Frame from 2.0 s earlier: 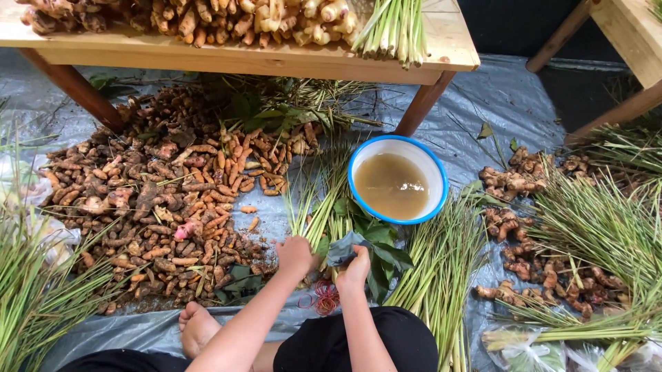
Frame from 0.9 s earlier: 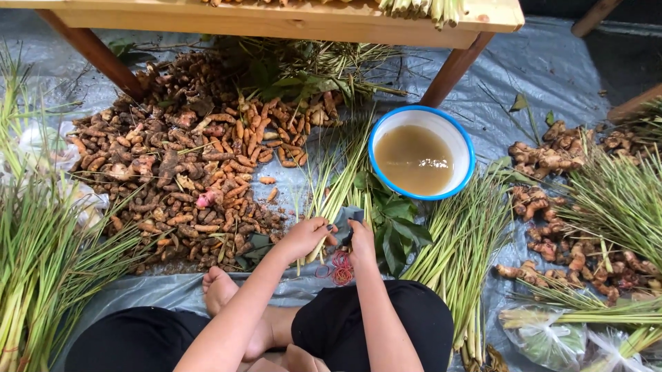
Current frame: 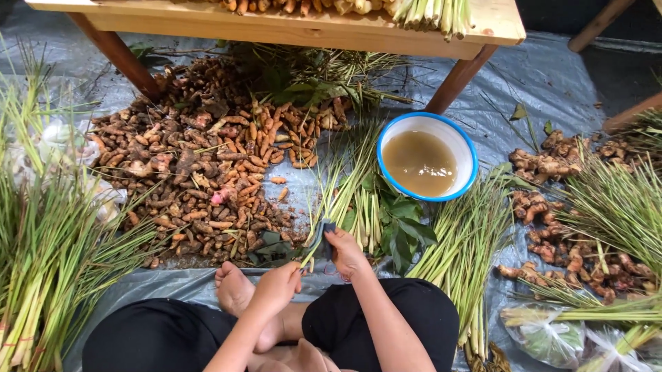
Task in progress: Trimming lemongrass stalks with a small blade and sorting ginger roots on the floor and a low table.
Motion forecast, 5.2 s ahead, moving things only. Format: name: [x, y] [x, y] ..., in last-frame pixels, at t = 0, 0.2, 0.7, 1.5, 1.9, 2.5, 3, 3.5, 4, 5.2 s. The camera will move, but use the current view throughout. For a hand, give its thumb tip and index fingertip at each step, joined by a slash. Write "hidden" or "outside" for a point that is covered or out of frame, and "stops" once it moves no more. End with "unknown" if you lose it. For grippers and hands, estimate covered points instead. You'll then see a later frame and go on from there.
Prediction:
grey-blue cloth: [320, 238] [335, 228] [365, 212] [352, 214] [352, 218] [338, 227] [317, 234] [303, 240] [306, 238] [332, 224]
single lemongrass stalk: [333, 209] [333, 223] [315, 239] [337, 199] [363, 199] [352, 185] [321, 166] [212, 164] [214, 151] [347, 191]
left hand: [297, 272]/[301, 281] [280, 284]/[287, 289] [217, 300]/[228, 300] [307, 253]/[313, 257] [330, 256]/[335, 267] [327, 267]/[325, 266] [308, 234]/[305, 223] [280, 212]/[285, 213] [296, 219]/[303, 222] [307, 256]/[311, 264]
right hand: [326, 233]/[322, 229] [341, 222]/[336, 219] [374, 206]/[371, 201] [370, 204]/[363, 208] [359, 204]/[357, 207] [346, 214]/[342, 213] [321, 227]/[314, 226] [309, 244]/[300, 241] [313, 239]/[305, 237] [337, 220]/[334, 217]

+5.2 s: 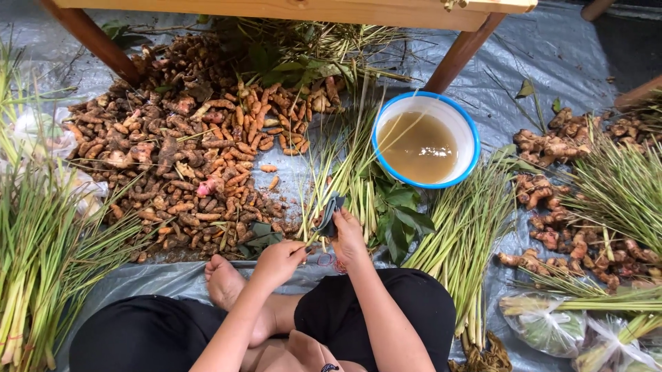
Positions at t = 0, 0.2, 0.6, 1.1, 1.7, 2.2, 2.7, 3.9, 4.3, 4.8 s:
grey-blue cloth: [330, 215] [335, 211] [338, 211] [362, 203] [396, 197] [339, 207] [367, 198] [292, 261] [296, 252] [300, 245]
single lemongrass stalk: [344, 181] [348, 192] [323, 224] [311, 237] [240, 214] [346, 192] [376, 189] [194, 173] [201, 162] [283, 170]
left hand: [303, 248]/[308, 256] [289, 259]/[295, 267] [265, 273]/[269, 284] [231, 289]/[237, 294] [168, 298]/[185, 299] [313, 247]/[316, 259] [325, 268]/[326, 280] [261, 237]/[268, 237] [256, 236]/[264, 228] [271, 259]/[276, 251]
right hand: [335, 210]/[332, 207] [343, 208]/[341, 204] [344, 208]/[341, 205] [370, 198]/[366, 193] [411, 197]/[405, 188] [351, 202]/[350, 205] [377, 190]/[371, 193] [296, 261]/[293, 263] [302, 251]/[294, 246] [316, 236]/[303, 234]

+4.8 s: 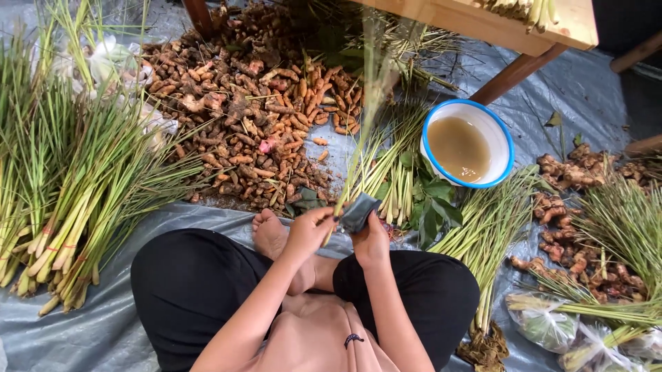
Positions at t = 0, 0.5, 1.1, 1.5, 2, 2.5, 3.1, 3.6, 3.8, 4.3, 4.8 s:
grey-blue cloth: [358, 212] [366, 211] [440, 182] [461, 181] [371, 188] [393, 173] [349, 204] [331, 224] [328, 226] [341, 222] [363, 193]
single lemongrass stalk: [363, 139] [392, 178] [359, 221] [322, 196] [388, 157] [407, 147] [362, 122] [299, 105] [288, 100] [307, 91] [381, 154]
left hand: [336, 218]/[339, 212] [340, 241]/[344, 238] [259, 264]/[269, 266] [242, 259]/[255, 259] [331, 239]/[334, 234] [338, 241]/[340, 234] [325, 207]/[324, 194] [325, 181]/[329, 182] [319, 176]/[321, 179] [331, 192]/[339, 192] [341, 226]/[344, 224]
right hand: [375, 206]/[362, 202] [376, 207]/[367, 202] [454, 176]/[444, 169] [478, 184]/[470, 173] [387, 185]/[375, 184] [390, 169]/[380, 170] [350, 201]/[342, 199] [334, 220]/[326, 213] [332, 227]/[323, 217] [350, 218]/[339, 219] [373, 188]/[362, 186]

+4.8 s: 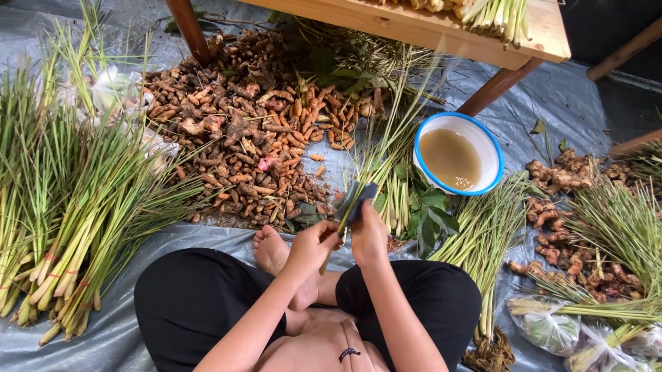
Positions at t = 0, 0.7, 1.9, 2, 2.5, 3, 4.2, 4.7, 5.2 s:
grey-blue cloth: [359, 204] [374, 193] [372, 206] [354, 208] [382, 176] [343, 206] [338, 230] [334, 234] [350, 208]
single lemongrass stalk: [374, 165] [357, 207] [353, 174] [356, 170] [395, 151] [372, 142] [329, 127] [304, 122] [370, 152]
left hand: [340, 236]/[342, 235] [294, 265]/[299, 268] [318, 245]/[320, 242] [329, 237]/[333, 232] [335, 253]/[343, 253] [336, 230]/[327, 221] [340, 200]/[345, 199] [329, 192]/[335, 190] [342, 231]/[345, 236]
right hand: [368, 198]/[358, 196] [381, 190]/[374, 189] [382, 200]/[376, 197] [366, 207]/[360, 205] [388, 172]/[381, 171] [343, 204]/[336, 202] [341, 230]/[331, 229] [343, 232]/[333, 228] [348, 203]/[344, 203]

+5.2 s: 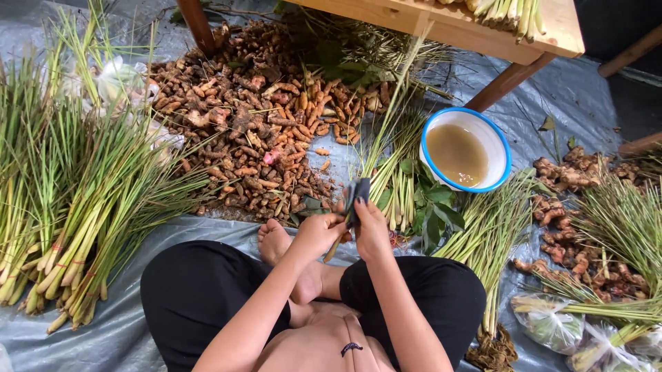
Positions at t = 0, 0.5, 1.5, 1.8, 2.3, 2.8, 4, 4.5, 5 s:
grey-blue cloth: [357, 202] [364, 187] [428, 167] [359, 188] [371, 171] [355, 188] [345, 217] [348, 245] [363, 229]
single lemongrass stalk: [379, 145] [363, 188] [284, 168] [334, 140] [386, 136] [376, 123] [280, 109] [301, 108] [399, 105]
left hand: [349, 224]/[352, 229] [323, 248]/[325, 258] [227, 264]/[240, 266] [310, 228]/[314, 229] [339, 240]/[346, 236] [344, 228]/[346, 223] [324, 169]/[327, 179] [330, 164]/[332, 175] [348, 192]/[341, 176]
right hand: [355, 196]/[352, 196] [367, 179]/[359, 178] [442, 159]/[434, 157] [371, 176]/[358, 173] [377, 161]/[370, 164] [357, 182]/[346, 184] [345, 227]/[341, 223] [358, 227]/[350, 217] [377, 205]/[368, 210]

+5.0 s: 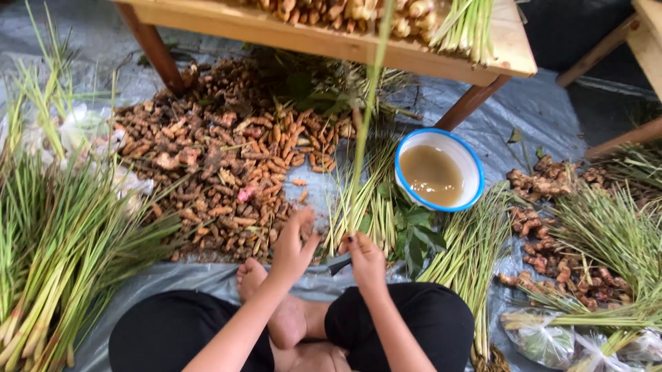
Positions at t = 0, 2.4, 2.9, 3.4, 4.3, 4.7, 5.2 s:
grey-blue cloth: [339, 263] [417, 79] [418, 81] [397, 121] [376, 253] [402, 238] [406, 237]
single lemongrass stalk: [363, 139] [460, 27] [460, 27] [460, 27] hidden hidden hidden
right hand: [352, 238]/[343, 243] [436, 66]/[438, 71] [444, 75]/[434, 82] [412, 113]/[403, 110] [382, 253]/[383, 248] [408, 234]/[408, 234] [415, 234]/[412, 237]

